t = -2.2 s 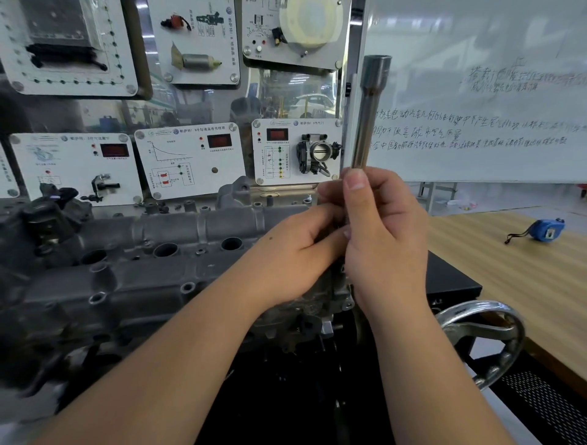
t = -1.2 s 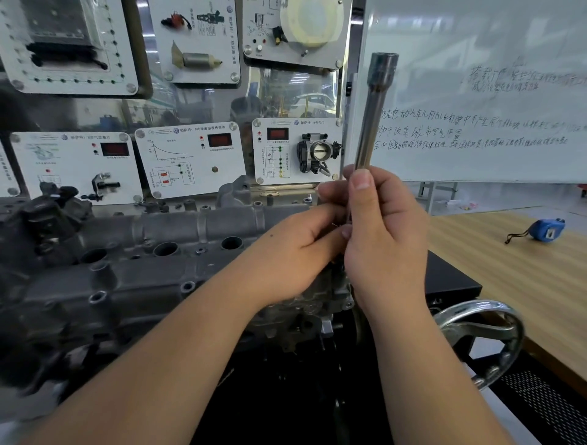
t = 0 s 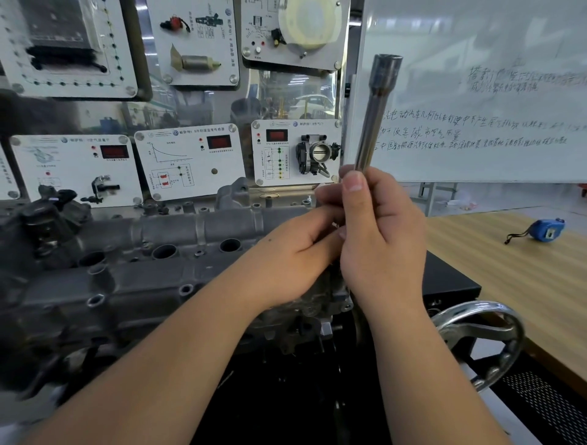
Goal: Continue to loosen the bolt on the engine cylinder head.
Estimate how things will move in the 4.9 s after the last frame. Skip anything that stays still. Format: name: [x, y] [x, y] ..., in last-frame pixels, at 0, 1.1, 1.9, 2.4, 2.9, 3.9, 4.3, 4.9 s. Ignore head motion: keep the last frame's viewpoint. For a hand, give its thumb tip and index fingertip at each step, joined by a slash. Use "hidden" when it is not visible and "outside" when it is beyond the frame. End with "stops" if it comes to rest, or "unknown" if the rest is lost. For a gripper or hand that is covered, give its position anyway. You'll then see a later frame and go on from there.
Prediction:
steel socket extension bar: [370, 139] [367, 139] [359, 138] [359, 139] [354, 138] [362, 138] [369, 139] [370, 139]
right hand: [351, 170]/[334, 178] [347, 171]/[338, 161] [356, 170]/[333, 175] [352, 173]/[325, 181] [352, 174]/[321, 188] [353, 171]/[332, 177] [358, 171]/[341, 165] [348, 174]/[351, 163]

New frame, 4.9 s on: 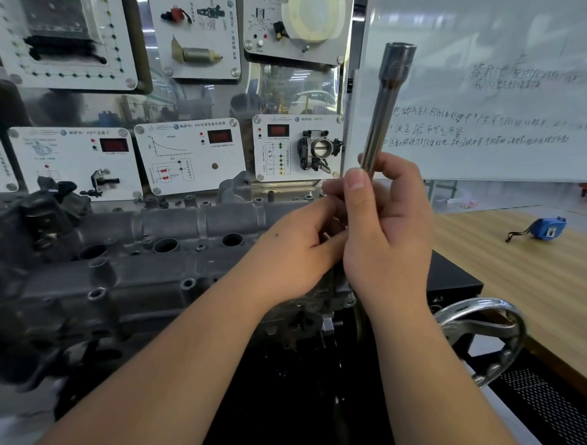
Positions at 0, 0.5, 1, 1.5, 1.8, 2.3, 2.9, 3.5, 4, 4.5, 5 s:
steel socket extension bar: [377, 132] [385, 131] [382, 131] [370, 131] [383, 131] [386, 132] [380, 130] [376, 130] [364, 131] [355, 131] [365, 130]
left hand: [353, 227]/[360, 220] [352, 222]/[362, 222] [354, 222]/[365, 221] [350, 217]/[366, 216] [354, 224]/[365, 211] [353, 222]/[364, 215] [347, 220]/[363, 220] [352, 217]/[362, 220] [348, 214]/[364, 211] stops
right hand: [355, 167]/[358, 155] [368, 164]/[365, 161] [366, 164]/[355, 158] [365, 163]/[342, 162] [361, 163]/[358, 158] [365, 161]/[356, 165] [371, 160]/[347, 163] [369, 161]/[347, 164] [358, 161]/[337, 164] [347, 160]/[328, 166] [359, 158]/[330, 166]

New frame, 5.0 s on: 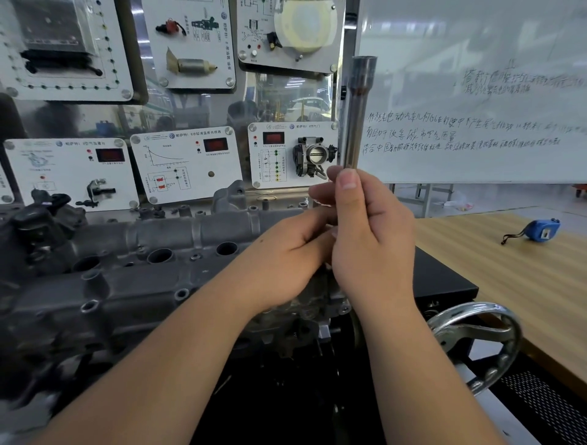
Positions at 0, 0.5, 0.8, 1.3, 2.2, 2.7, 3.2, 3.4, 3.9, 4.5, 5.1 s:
steel socket extension bar: [354, 139] [360, 139] [361, 138] [360, 138] [366, 137] stops
left hand: [339, 223]/[356, 220] [341, 225]/[356, 226] [343, 228]/[359, 220] [342, 226]/[362, 222] [342, 227]/[359, 233] [342, 225]/[358, 229] [341, 229]/[357, 227] [347, 233]/[357, 223] [347, 233]/[359, 222] [344, 228]/[362, 225] [344, 230]/[352, 230]
right hand: [348, 168]/[320, 176] [355, 168]/[337, 154] [352, 167]/[336, 167] [357, 165]/[334, 168] [361, 166]/[332, 170] [359, 169]/[334, 171] [357, 170]/[350, 153] [352, 168]/[341, 165] [351, 167]/[335, 170] [363, 162]/[335, 166] [356, 167]/[336, 166]

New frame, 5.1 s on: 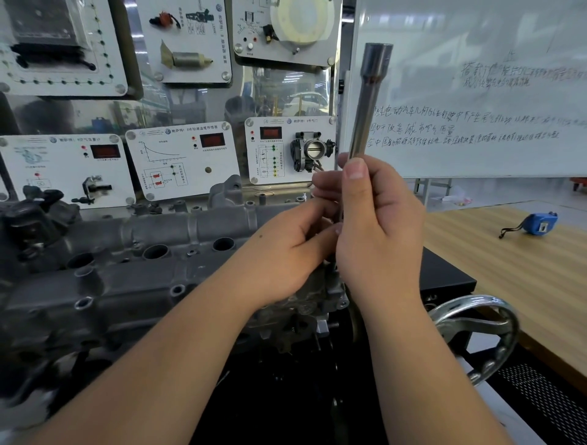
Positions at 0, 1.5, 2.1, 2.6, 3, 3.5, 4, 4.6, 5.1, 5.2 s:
right hand: [353, 159]/[333, 158] [361, 155]/[339, 154] [359, 154]/[333, 154] [360, 153]/[337, 153] [360, 153]/[336, 153] [357, 156]/[331, 155] [361, 155]/[338, 155] [345, 157]/[343, 155] [351, 155]/[352, 157] [359, 153]/[343, 156]

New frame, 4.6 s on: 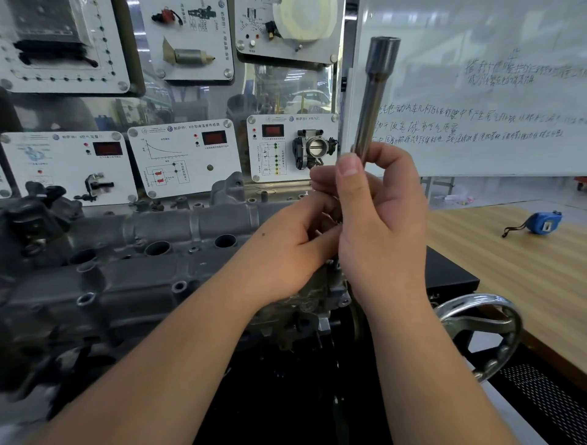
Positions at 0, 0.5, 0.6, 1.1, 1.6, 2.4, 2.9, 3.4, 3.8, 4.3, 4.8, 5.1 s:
right hand: [348, 153]/[346, 151] [354, 151]/[355, 153] [362, 149]/[346, 152] [362, 150]/[351, 153] [356, 152]/[342, 153] [352, 150]/[355, 146] [353, 151]/[353, 147] [349, 153]/[350, 155] [356, 149]/[337, 148] [362, 150]/[341, 155] [366, 148]/[340, 150] [354, 152]/[348, 158]

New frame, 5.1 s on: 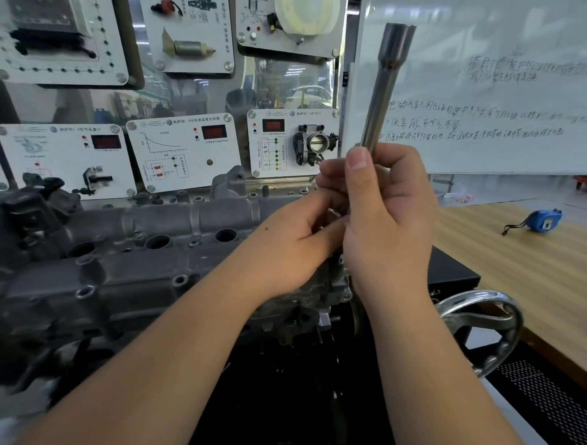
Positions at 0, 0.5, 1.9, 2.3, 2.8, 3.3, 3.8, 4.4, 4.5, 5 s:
steel socket extension bar: [376, 114] [380, 114] [377, 113] [362, 114] [378, 114] [371, 114] [381, 116] [419, 115] [424, 151] [405, 203]
cylinder head bolt: hidden hidden hidden hidden hidden hidden hidden [342, 234] [344, 229] [373, 183]
left hand: [350, 214]/[361, 212] [351, 214]/[359, 212] [349, 221]/[355, 207] [348, 221]/[355, 210] [346, 222]/[354, 207] [347, 219]/[360, 203] [340, 257]/[354, 234] [350, 242]/[358, 227] [354, 238]/[360, 226] [385, 191]/[395, 208]
right hand: [359, 144]/[354, 150] [359, 144]/[358, 148] [353, 148]/[354, 148] [347, 148]/[345, 141] [347, 148]/[347, 148] [338, 154]/[338, 137] [357, 150]/[340, 160] [401, 139]/[382, 149] [395, 155]/[387, 177] [370, 196]/[370, 230]

